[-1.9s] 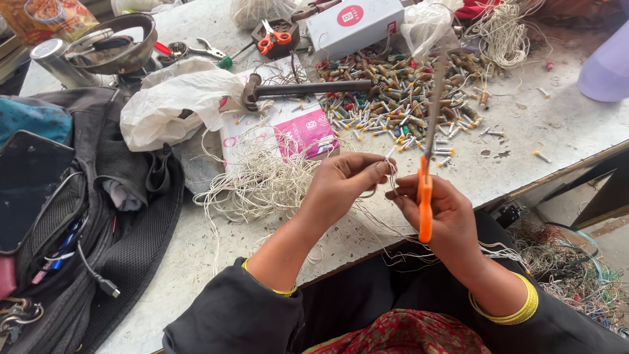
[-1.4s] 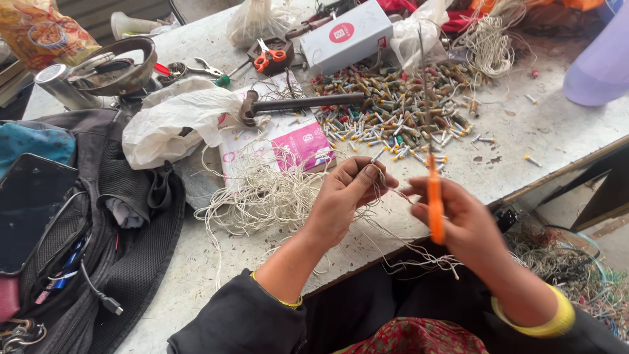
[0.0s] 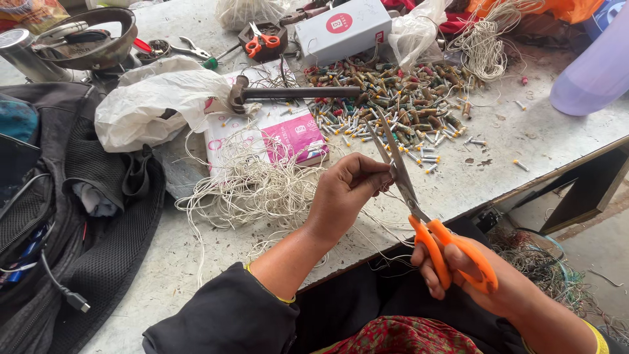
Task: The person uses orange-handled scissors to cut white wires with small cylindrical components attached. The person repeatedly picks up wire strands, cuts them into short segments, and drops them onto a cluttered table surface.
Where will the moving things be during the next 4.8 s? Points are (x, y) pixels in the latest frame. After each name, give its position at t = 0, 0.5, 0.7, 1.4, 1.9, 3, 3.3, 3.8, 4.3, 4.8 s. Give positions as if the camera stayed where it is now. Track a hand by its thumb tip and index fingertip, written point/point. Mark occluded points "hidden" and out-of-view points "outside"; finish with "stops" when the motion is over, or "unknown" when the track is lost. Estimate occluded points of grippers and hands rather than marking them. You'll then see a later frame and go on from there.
large orange-handled scissors: (417, 212) (415, 207) (413, 197) (457, 206) (458, 221) (359, 141) (385, 152) (429, 234) (410, 208) (408, 212)
white wire strands with small cylindrical components: (385, 197) (383, 195) (384, 191) (396, 218) (420, 245) (340, 179) (348, 180) (362, 186) (372, 199) (372, 200)
left hand: (382, 178)/(386, 171) (384, 174)/(386, 169) (381, 169)/(382, 165) (355, 152)/(356, 146) (409, 253)/(403, 231) (344, 156)/(342, 153) (338, 147)/(342, 144) (353, 154)/(354, 145) (370, 173)/(373, 163) (378, 166)/(384, 172)
right hand: (452, 247)/(418, 259) (445, 240)/(417, 252) (432, 234)/(422, 245) (451, 246)/(459, 226) (446, 257)/(447, 249) (355, 182)/(360, 173) (368, 188)/(366, 168) (456, 276)/(427, 271) (425, 246)/(409, 248) (414, 257)/(408, 248)

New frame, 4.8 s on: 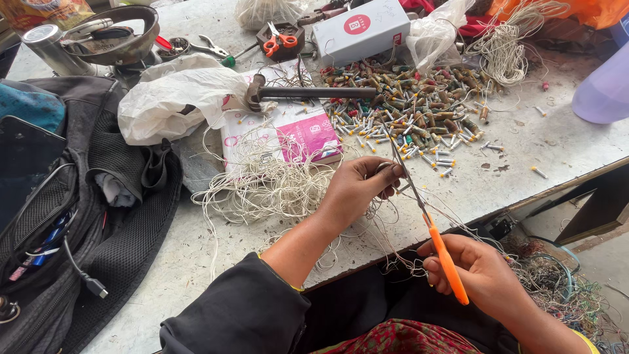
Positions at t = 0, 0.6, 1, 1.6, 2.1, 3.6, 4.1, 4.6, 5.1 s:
large orange-handled scissors: (427, 216) (444, 229) (457, 229) (445, 218) (425, 203) (375, 64) (378, 69) (419, 77) (473, 253)
white wire strands with small cylindrical components: (391, 203) (397, 201) (397, 197) (401, 205) (390, 199) (355, 163) (367, 171) (366, 177) (372, 185)
left hand: (399, 169)/(404, 175) (400, 170)/(398, 187) (397, 167)/(398, 185) (405, 180)/(398, 194) (394, 167)/(394, 183) (347, 126)/(345, 129) (363, 135)/(364, 135) (360, 136)/(364, 133) (366, 141)/(368, 138)
right hand: (431, 263)/(425, 253) (469, 265)/(451, 268) (509, 266)/(472, 278) (489, 240)/(453, 253) (460, 232)/(436, 246) (361, 111)/(360, 105) (364, 117)/(365, 111) (392, 120)/(393, 116) (468, 256)/(450, 225)

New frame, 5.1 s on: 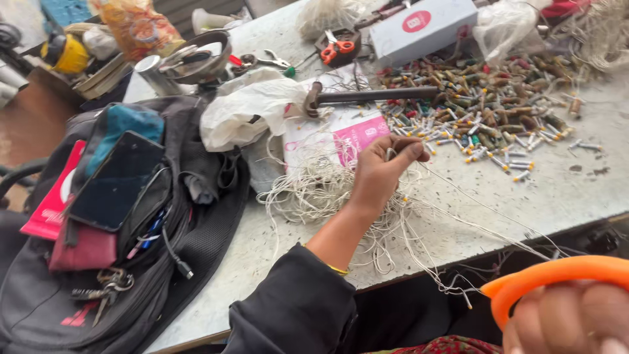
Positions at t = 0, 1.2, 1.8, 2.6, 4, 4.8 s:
large orange-handled scissors: (536, 277) hidden hidden (500, 242) (452, 168) (518, 120)
white wire strands with small cylindrical components: (423, 192) (440, 203) (442, 207) (421, 193) (426, 201) (454, 180)
left hand: (417, 146)/(420, 143) (433, 154)/(435, 150) (434, 155)/(435, 151) (417, 141)/(420, 140) (431, 150)/(431, 148) (458, 171)/(465, 174)
right hand: (528, 280)/(510, 243) (561, 258)/(539, 235) (563, 267)/(537, 244) (536, 297)/(507, 288) (431, 228)/(448, 205) (476, 165)/(475, 162)

